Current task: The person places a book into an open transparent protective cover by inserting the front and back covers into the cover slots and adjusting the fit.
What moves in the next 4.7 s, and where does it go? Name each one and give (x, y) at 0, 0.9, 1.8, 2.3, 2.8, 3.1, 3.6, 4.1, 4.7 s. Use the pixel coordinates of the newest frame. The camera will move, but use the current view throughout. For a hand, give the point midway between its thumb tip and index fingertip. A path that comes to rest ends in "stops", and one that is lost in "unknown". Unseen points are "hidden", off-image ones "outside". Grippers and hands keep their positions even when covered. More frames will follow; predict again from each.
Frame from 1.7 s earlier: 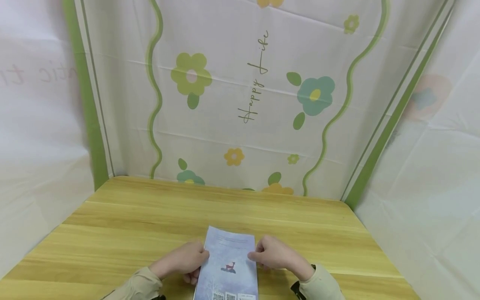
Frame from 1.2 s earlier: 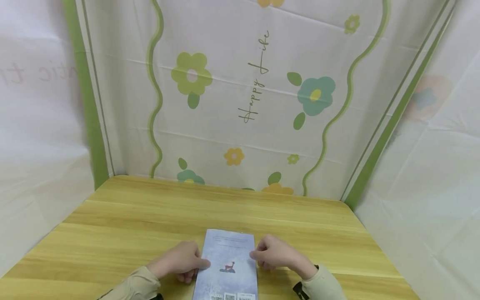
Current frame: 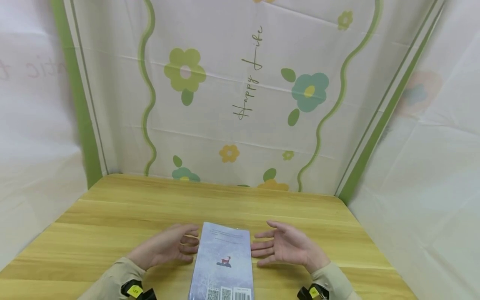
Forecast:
left hand: (197, 234) (199, 235) (204, 234) (203, 231) (205, 237) (205, 241) (211, 249) stops
right hand: (262, 233) (259, 234) (250, 240) (250, 246) (250, 247) (250, 246) (250, 244) stops

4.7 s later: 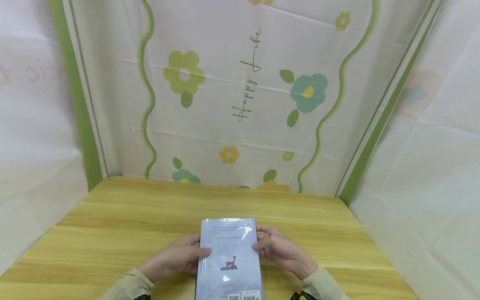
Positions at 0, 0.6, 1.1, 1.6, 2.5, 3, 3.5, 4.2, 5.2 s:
blue deer book in transparent cover: (229, 262) (229, 259) (230, 259) (230, 259) (232, 256) (234, 251) (236, 249) (234, 243) (231, 227)
left hand: (212, 250) (213, 242) (213, 241) (213, 242) (214, 239) (215, 238) (215, 238) (211, 234) (219, 237)
right hand: (248, 242) (244, 240) (244, 240) (243, 239) (245, 239) (249, 232) (251, 229) (252, 226) (252, 220)

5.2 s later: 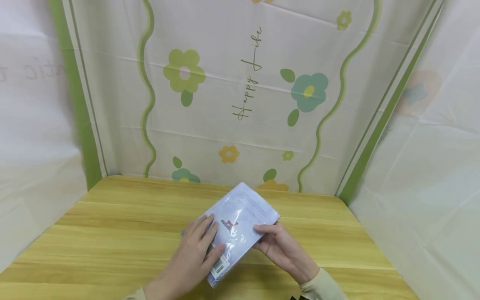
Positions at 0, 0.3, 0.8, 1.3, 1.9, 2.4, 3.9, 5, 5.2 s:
blue deer book in transparent cover: (232, 227) (232, 225) (230, 222) (228, 218) (231, 216) (235, 213) (231, 212) (234, 217) (232, 216)
left hand: (219, 238) (223, 241) (218, 248) (209, 237) (214, 233) (212, 232) (216, 226) (219, 231) (217, 231)
right hand: (253, 220) (253, 219) (249, 219) (246, 222) (247, 220) (248, 220) (243, 221) (240, 227) (239, 228)

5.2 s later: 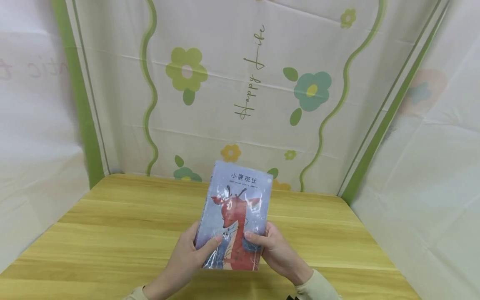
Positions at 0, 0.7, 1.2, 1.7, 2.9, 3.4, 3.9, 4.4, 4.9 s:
blue deer book in transparent cover: (235, 216) (232, 219) (231, 221) (229, 222) (230, 229) (233, 231) stops
left hand: (220, 230) (216, 223) (214, 224) (209, 223) (209, 228) (210, 233) stops
right hand: (242, 228) (241, 228) (240, 229) (240, 230) (242, 240) (245, 241) (249, 243) stops

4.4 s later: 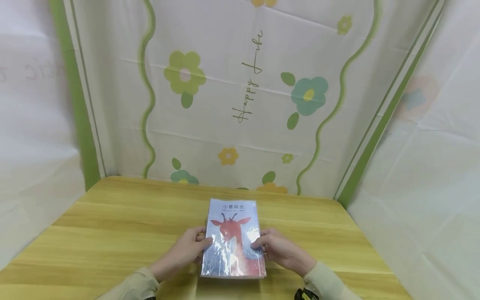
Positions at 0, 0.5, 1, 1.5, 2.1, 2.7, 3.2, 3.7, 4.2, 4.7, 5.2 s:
right hand: (248, 248) (249, 245) (249, 243) (249, 246) (247, 248) (247, 248) (248, 245) (249, 240) stops

